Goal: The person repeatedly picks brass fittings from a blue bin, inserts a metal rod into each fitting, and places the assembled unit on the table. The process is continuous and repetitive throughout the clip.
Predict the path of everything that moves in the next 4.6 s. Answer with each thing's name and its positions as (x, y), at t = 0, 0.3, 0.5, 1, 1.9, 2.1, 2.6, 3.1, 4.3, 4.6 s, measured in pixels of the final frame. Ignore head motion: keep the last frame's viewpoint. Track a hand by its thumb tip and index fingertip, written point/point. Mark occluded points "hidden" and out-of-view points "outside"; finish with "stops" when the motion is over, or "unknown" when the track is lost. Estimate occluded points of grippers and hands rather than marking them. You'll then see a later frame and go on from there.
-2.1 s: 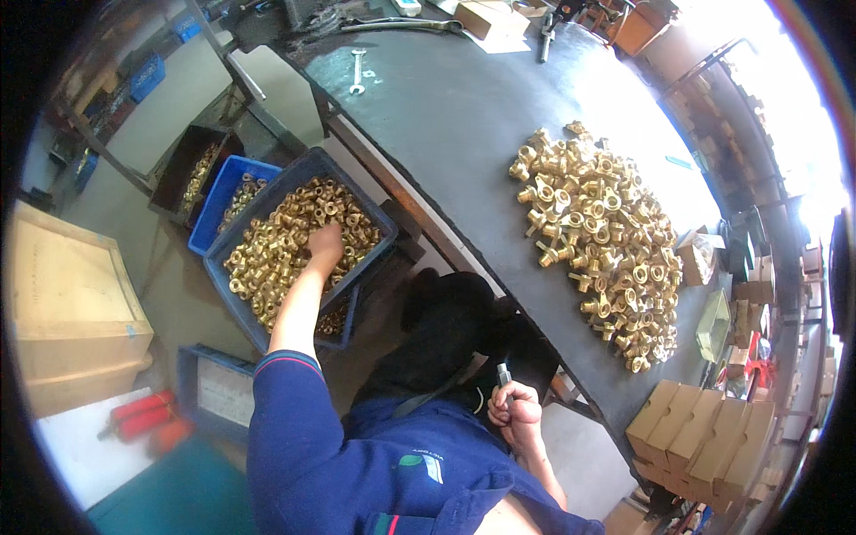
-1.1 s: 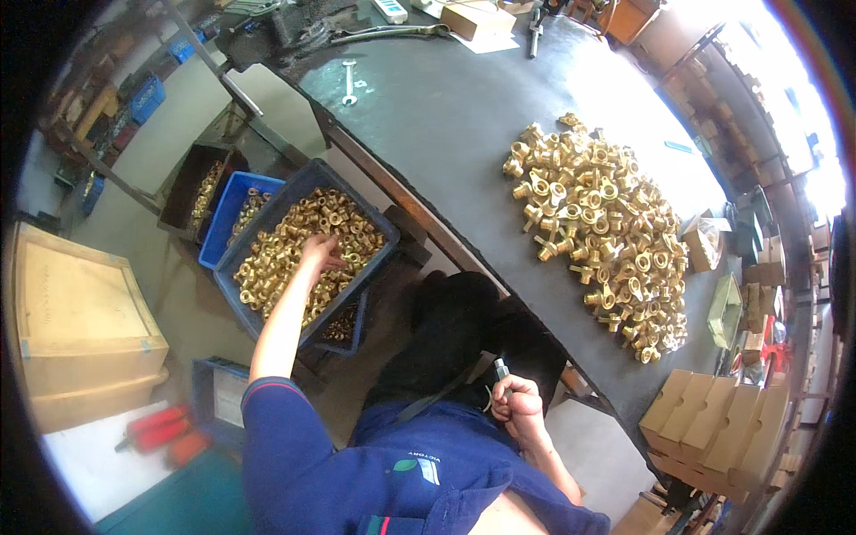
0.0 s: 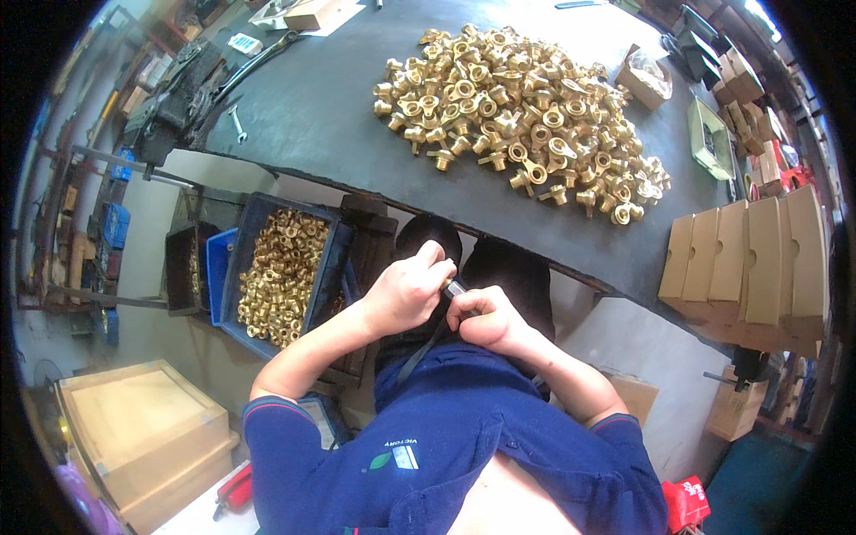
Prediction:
metal rod: (457, 293) (468, 291) (484, 294) (489, 283) (552, 287) (534, 288) (485, 281) (477, 286) (461, 288) (426, 289)
brass fitting: (445, 282) (453, 276) (463, 272) (477, 264) (585, 58) hidden hidden hidden hidden hidden
brass fitting: hidden hidden hidden hidden hidden hidden hidden hidden (305, 247) (392, 262)
left hand: (434, 286)/(451, 267) (444, 289)/(453, 266) (456, 286)/(457, 267) (472, 269)/(477, 266) (594, 54)/(586, 44) (524, 58)/(522, 46) (285, 267)/(285, 261) (300, 245)/(299, 235) (300, 244)/(308, 244) (383, 268)/(395, 266)
right hand: (465, 330)/(458, 331) (482, 325)/(478, 327) (510, 303)/(505, 318) (500, 315)/(500, 317) (562, 321)/(549, 320) (540, 323)/(533, 320) (497, 311)/(494, 307) (491, 317)/(481, 312) (476, 321)/(466, 320) (439, 329)/(435, 325)

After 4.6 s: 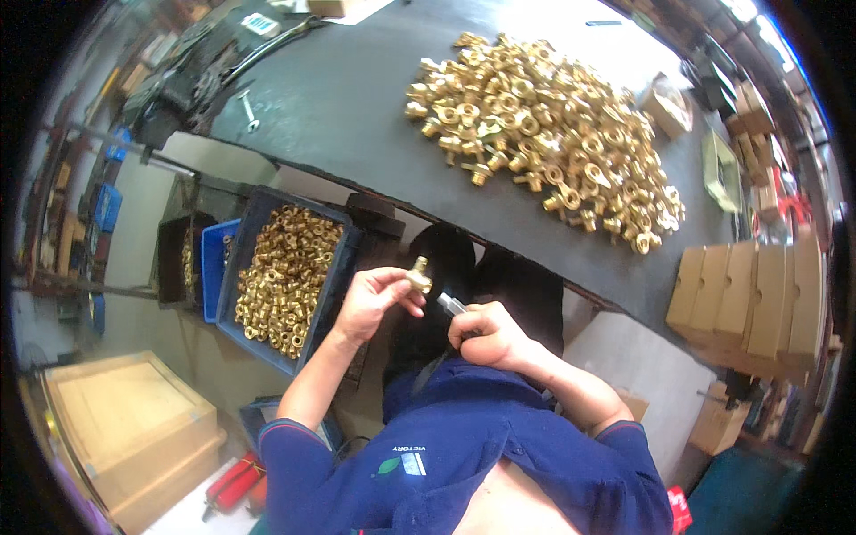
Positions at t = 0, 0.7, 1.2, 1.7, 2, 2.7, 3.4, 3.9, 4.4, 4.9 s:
metal rod: (453, 308) (494, 315) (516, 312) (546, 311) (536, 317) (504, 306) (501, 313) (460, 307) (494, 315) (511, 314)
brass fitting: (419, 277) (482, 299) (533, 192) hidden hidden hidden hidden hidden hidden hidden
brass fitting: hidden hidden hidden hidden hidden hidden hidden (408, 265) (480, 295) (504, 299)
left hand: (409, 282)/(422, 281) (473, 301)/(483, 298) (524, 193)/(526, 204) (626, 77)/(620, 67) (483, 101)/(487, 92) (328, 237)/(320, 229) (324, 250)/(317, 246) (400, 272)/(410, 267) (473, 298)/(480, 300) (494, 302)/(502, 301)
right hand: (466, 349)/(462, 345) (504, 346)/(503, 351) (517, 347)/(512, 350) (546, 348)/(538, 345) (537, 351)/(529, 348) (513, 339)/(504, 336) (508, 343)/(500, 341) (476, 349)/(466, 345) (493, 353)/(496, 348) (512, 348)/(507, 349)

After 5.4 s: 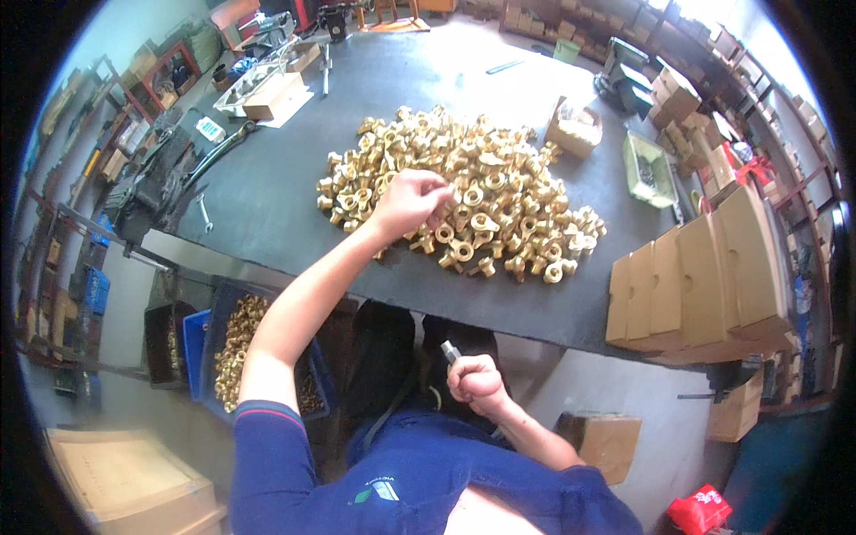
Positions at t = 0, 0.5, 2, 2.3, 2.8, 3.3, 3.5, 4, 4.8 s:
metal rod: (452, 354) (472, 355) (427, 362) (379, 371) (402, 373) (441, 360) (455, 362) (445, 365) (425, 361)
brass fitting: hidden hidden (266, 323) (339, 339) (389, 360) (446, 195) (469, 132) hidden hidden
left hand: (449, 193)/(452, 198) (442, 150)/(445, 143) (261, 317)/(268, 316) (329, 343)/(339, 341) (383, 365)/(389, 365) (445, 194)/(445, 199) (477, 118)/(475, 122) (303, 216)/(304, 207) (270, 308)/(265, 312)
right hand: (462, 388)/(456, 386) (479, 387)/(471, 385) (438, 393)/(426, 392) (396, 407)/(391, 405) (414, 405)/(410, 406) (451, 396)/(442, 394) (465, 396)/(455, 394) (459, 399)/(450, 397) (438, 392)/(430, 390)

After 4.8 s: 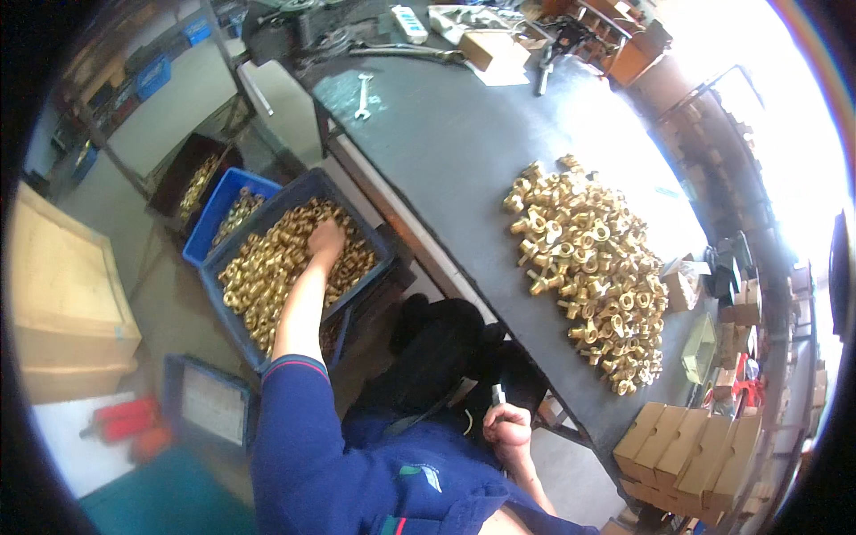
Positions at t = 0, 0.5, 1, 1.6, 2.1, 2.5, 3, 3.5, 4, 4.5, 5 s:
metal rod: (499, 396) (490, 392) (486, 395) (484, 399) (489, 402) (485, 392) (480, 402) (507, 402) (537, 418) (515, 411) (496, 392)
brass fitting: hidden hidden hidden hidden hidden (385, 293) (474, 385) (516, 339) (657, 261) hidden hidden
left hand: (343, 229)/(332, 227) (343, 240)/(332, 231) (332, 271)/(327, 259) (327, 269)/(322, 261) (327, 269)/(321, 262) (375, 296)/(384, 288) (468, 388)/(473, 383) (510, 342)/(516, 341) (665, 260)/(662, 253) (487, 206)/(489, 198) (327, 253)/(325, 243)
right hand: (493, 428)/(488, 423) (481, 423)/(477, 417) (481, 424)/(473, 421) (479, 427)/(472, 423) (484, 426)/(476, 424) (480, 427)/(471, 423) (474, 437)/(472, 433) (499, 434)/(499, 433) (523, 448)/(523, 444) (506, 437)/(506, 436) (493, 424)/(490, 419)

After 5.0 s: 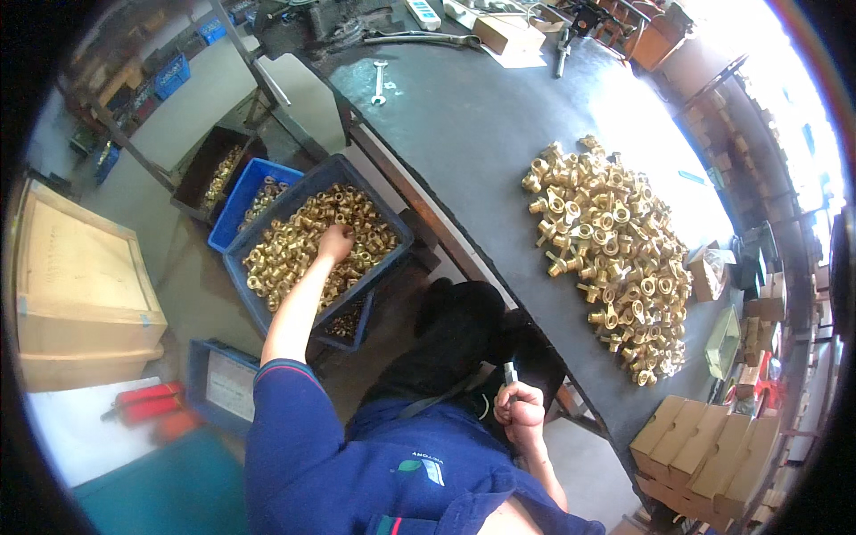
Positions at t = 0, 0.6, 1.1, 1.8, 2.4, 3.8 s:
metal rod: (511, 376) (502, 381) (483, 376) (503, 394) (552, 398) (513, 379)
brass fitting: hidden hidden (421, 303) (502, 378) (633, 295) hidden
left hand: (350, 237)/(348, 227) (359, 230)/(354, 224) (411, 304)/(421, 303) (493, 377)/(501, 378) (634, 295)/(629, 297) (367, 232)/(362, 223)
right hand: (507, 409)/(504, 404) (498, 413)/(491, 405) (480, 414)/(473, 409) (494, 423)/(491, 422) (539, 428)/(539, 426) (507, 411)/(505, 406)

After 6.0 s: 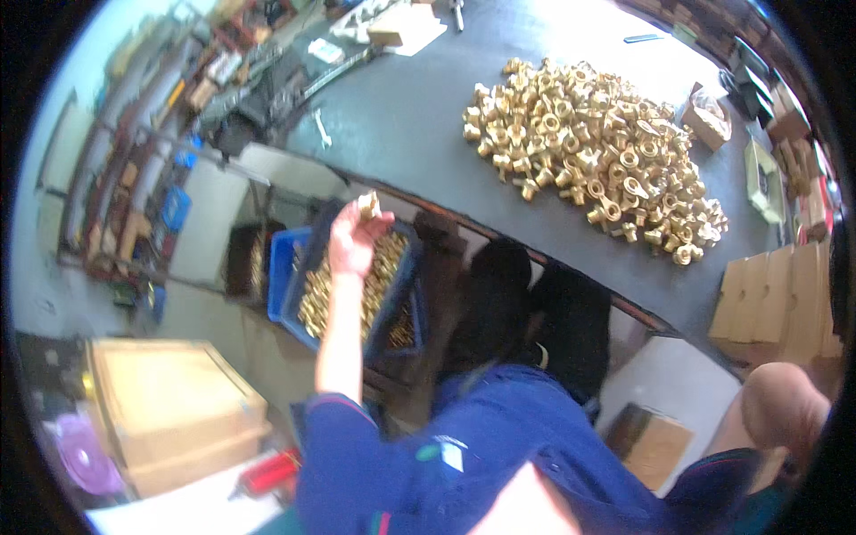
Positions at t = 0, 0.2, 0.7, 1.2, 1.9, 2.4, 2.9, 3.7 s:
metal rod: hidden hidden hidden (540, 312) (578, 315) (605, 326) (563, 327) (552, 323)
brass fitting: (368, 206) (393, 198) (453, 226) (525, 285) (556, 212) (643, 97) hidden hidden
left hand: (352, 205)/(369, 201) (378, 203)/(395, 196) (442, 230)/(456, 227) (517, 293)/(522, 286) (550, 213)/(554, 222) (656, 82)/(651, 86) (367, 251)/(366, 239) (402, 265)/(390, 261)
right hand: (747, 490)/(757, 450) (747, 486)/(754, 457) (772, 400)/(785, 351) (543, 359)/(520, 333) (597, 327)/(575, 331) (621, 352)/(592, 338) (571, 344)/(557, 337) (557, 333)/(545, 331)

